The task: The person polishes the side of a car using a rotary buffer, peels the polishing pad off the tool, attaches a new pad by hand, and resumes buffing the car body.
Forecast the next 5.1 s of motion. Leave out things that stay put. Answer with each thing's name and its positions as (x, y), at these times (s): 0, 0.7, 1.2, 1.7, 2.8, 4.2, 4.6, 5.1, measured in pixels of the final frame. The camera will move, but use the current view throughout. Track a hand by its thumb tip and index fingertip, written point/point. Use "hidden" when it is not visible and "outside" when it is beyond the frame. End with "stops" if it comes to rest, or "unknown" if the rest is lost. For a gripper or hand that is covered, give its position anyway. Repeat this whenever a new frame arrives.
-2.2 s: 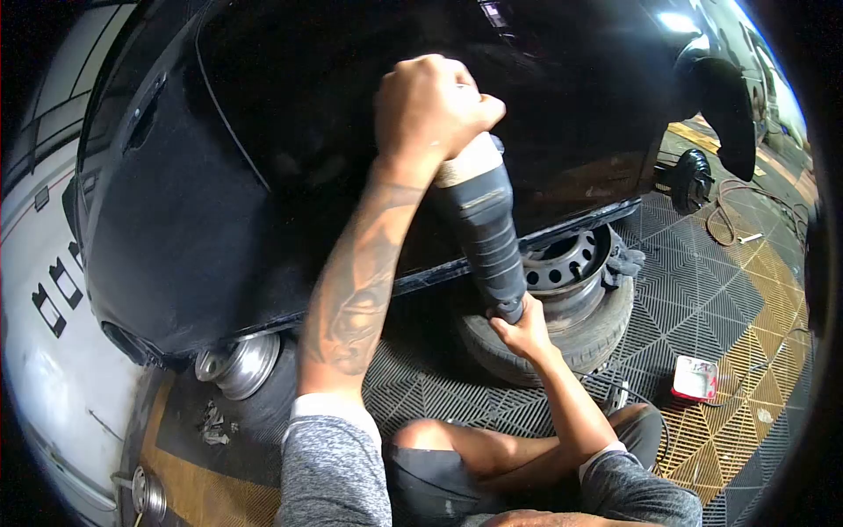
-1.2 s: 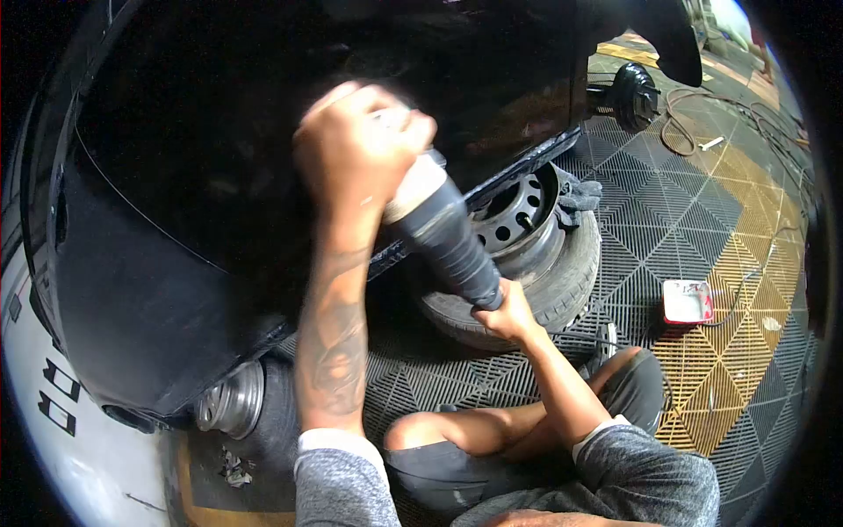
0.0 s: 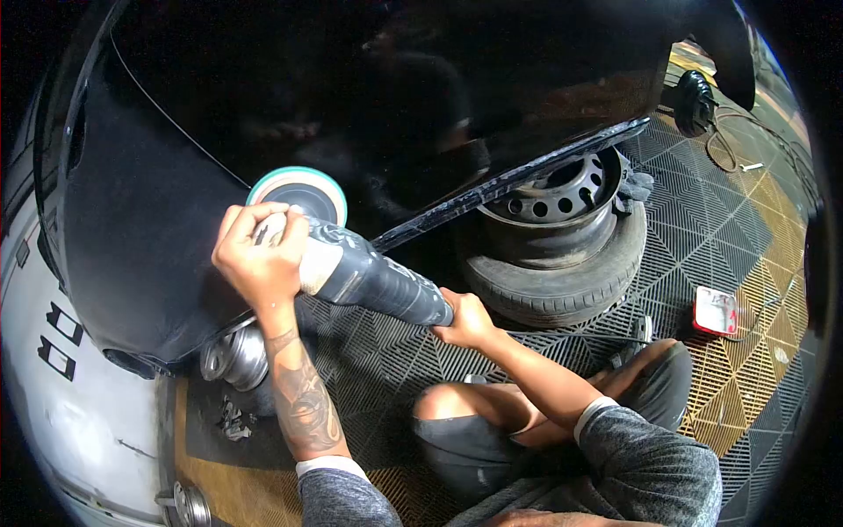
black rotary buffer with green pad: (345, 266) (459, 223) (290, 280) (391, 232) (230, 136) outside (541, 2) (461, 30)
black car front door: (138, 224) (138, 224) (138, 224) (138, 224) (138, 224) (138, 224) (149, 190) (139, 247)
left hand: (292, 213)/(282, 209) (442, 159)/(420, 143) (200, 262)/(196, 255) (305, 182)/(288, 169) (110, 145)/(113, 139) (103, 46)/(97, 54) (34, 149)/(39, 139) unknown
right hand: (434, 324)/(437, 304) (499, 310)/(500, 295) (407, 308)/(407, 285) (480, 300)/(476, 265) (450, 163)/(430, 124) (538, 187)/(534, 161) (557, 201)/(562, 181) (474, 230)/(478, 209)

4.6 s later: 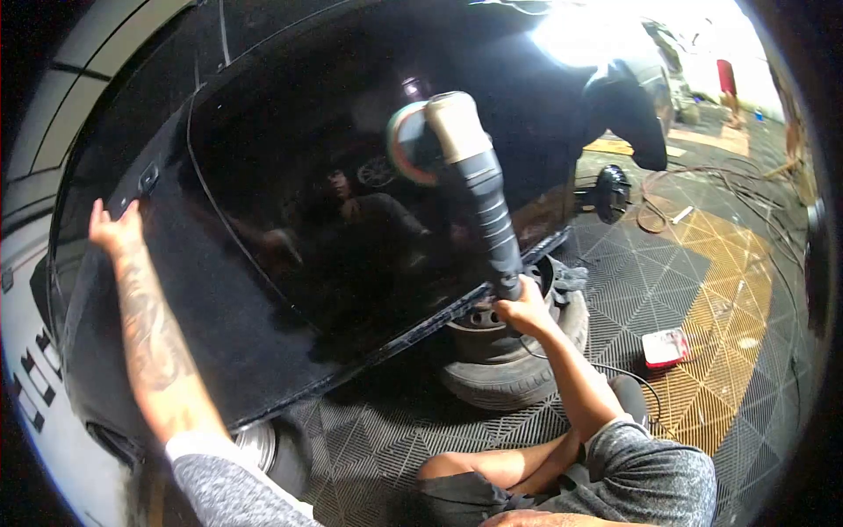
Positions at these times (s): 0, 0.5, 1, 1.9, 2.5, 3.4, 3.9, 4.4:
black rotary buffer with green pad: (477, 178) (431, 205) (429, 206) (374, 249) (365, 275) (362, 342) (304, 294) (252, 215)
black car front door: (184, 290) (177, 336) (107, 489) (96, 505) (84, 484) stops
left hand: (98, 203)/(99, 195) (44, 233)/(59, 216) unknown
right hand: (496, 304)/(499, 291) (447, 331)/(448, 319) (444, 333)/(447, 321) (407, 368)/(407, 354) (438, 351)/(431, 329) (463, 352)/(457, 331) (417, 333)/(410, 303) (363, 282)/(358, 255)

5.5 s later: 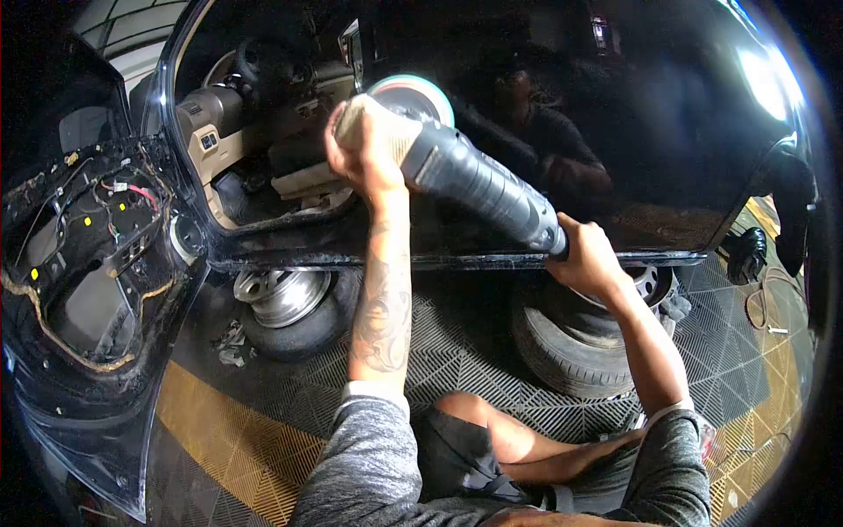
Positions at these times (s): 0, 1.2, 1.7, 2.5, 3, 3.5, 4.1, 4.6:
black rotary buffer with green pad: (450, 169) (434, 66) (445, 68) (481, 254) (448, 151) (422, 1) (463, 158) (482, 241)
left hand: (365, 109)/(342, 103) outside (342, 2)/(324, 4) (413, 224)/(389, 218) (355, 78)/(331, 76) outside (367, 89)/(357, 81) (420, 207)/(399, 195)
right hand: (551, 258)/(553, 231) (543, 186)/(542, 155) (553, 180)/(548, 152) (564, 305)/(569, 279) (552, 243)/(554, 215) (537, 121)/(540, 101) (557, 261)/(558, 232) (562, 310)/(567, 275)

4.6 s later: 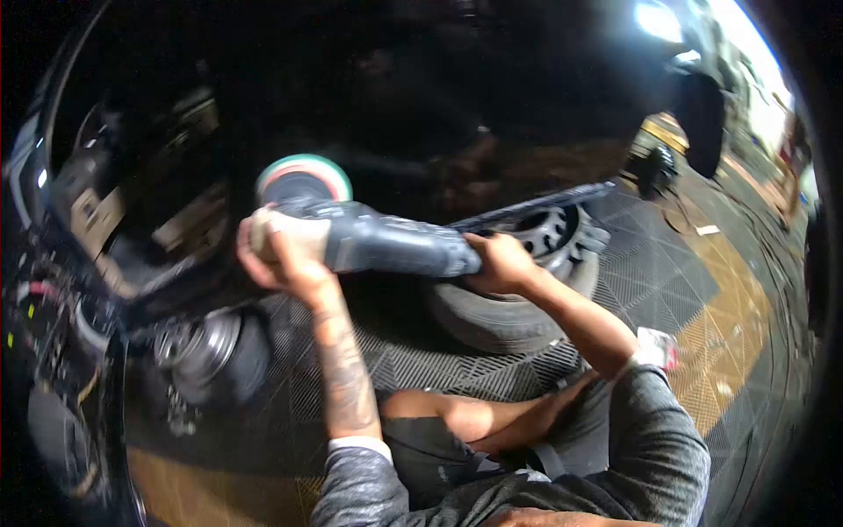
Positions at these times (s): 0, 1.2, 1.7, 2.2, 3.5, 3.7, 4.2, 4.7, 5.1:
black rotary buffer with green pad: (358, 237) (367, 239) (302, 149) (381, 252) (250, 46) (237, 20) (246, 48) (268, 91) (279, 114)
left hand: (278, 224)/(256, 216) (291, 218)/(261, 217) (196, 100)/(174, 105) (302, 242)/(274, 242) outside/(150, 6) outside outside (169, 37)/(156, 43) (174, 63)/(160, 67)
right hand: (470, 280)/(465, 243) (478, 277)/(472, 246) (418, 236)/(430, 188) (488, 277)/(483, 252) (377, 155)/(384, 106) (360, 119)/(367, 73) (378, 150)/(380, 112) (404, 192)/(403, 151) (414, 213)/(412, 172)

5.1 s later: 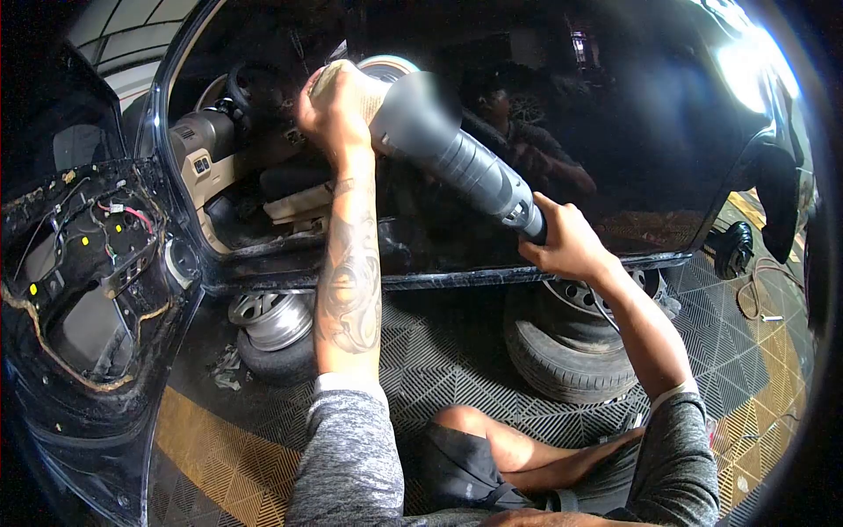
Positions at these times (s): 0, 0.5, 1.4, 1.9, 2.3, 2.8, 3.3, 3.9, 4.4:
black rotary buffer with green pad: (432, 138) (447, 195) (572, 311) (484, 323) (561, 309) (546, 304) (528, 306) (635, 307) (480, 299)
left hand: (345, 68)/(326, 67) (366, 138)/(343, 132) (589, 275)/(578, 254) (480, 287)/(460, 269) (593, 273)/(589, 257) (572, 269)/(560, 245) (541, 262)/(526, 239) (670, 270)/(670, 251) (476, 260)/(449, 239)
right hand: (523, 246)/(527, 212) (541, 283)/(541, 240) (559, 385)/(563, 371) (511, 386)/(513, 370) (536, 390)/(540, 382) (532, 381)/(534, 373) (529, 380)/(530, 368) (570, 376)/(577, 366) (512, 367)/(517, 348)

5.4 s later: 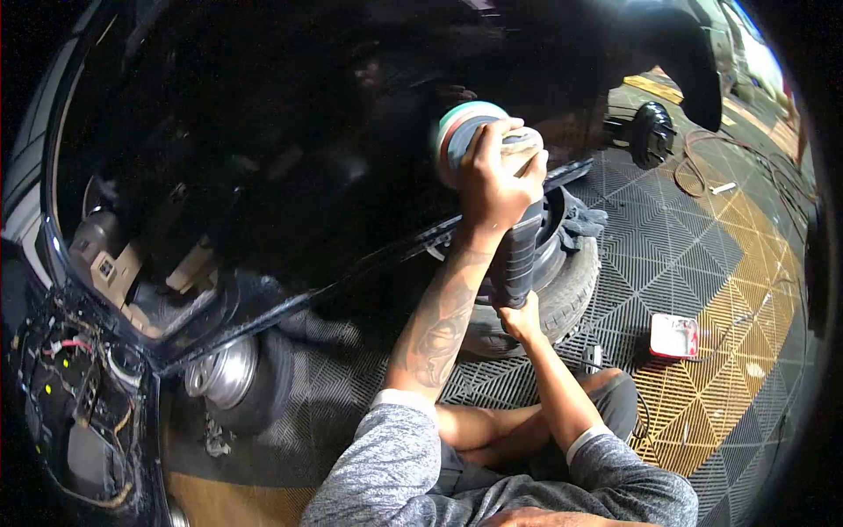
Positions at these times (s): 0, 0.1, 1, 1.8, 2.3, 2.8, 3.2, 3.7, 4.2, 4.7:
black rotary buffer with green pad: (514, 217) (482, 226) (421, 234) (442, 184) (196, 189) outside outside (303, 6) (190, 146) (425, 44)
left hand: (537, 154)/(517, 127) (489, 172)/(462, 148) (406, 182)/(368, 156) (421, 96)/(398, 83) (125, 121)/(116, 126) outside outside outside (132, 58)/(126, 65) outside
right hand: (494, 302)/(497, 299) (480, 310)/(484, 302) (452, 312)/(455, 296) (476, 277)/(477, 261) (303, 267)/(299, 191) (370, 108)/(380, 19) (543, 88)/(583, 34) (353, 165)/(397, 64) (306, 249)/(291, 148) (476, 205)/(497, 126)

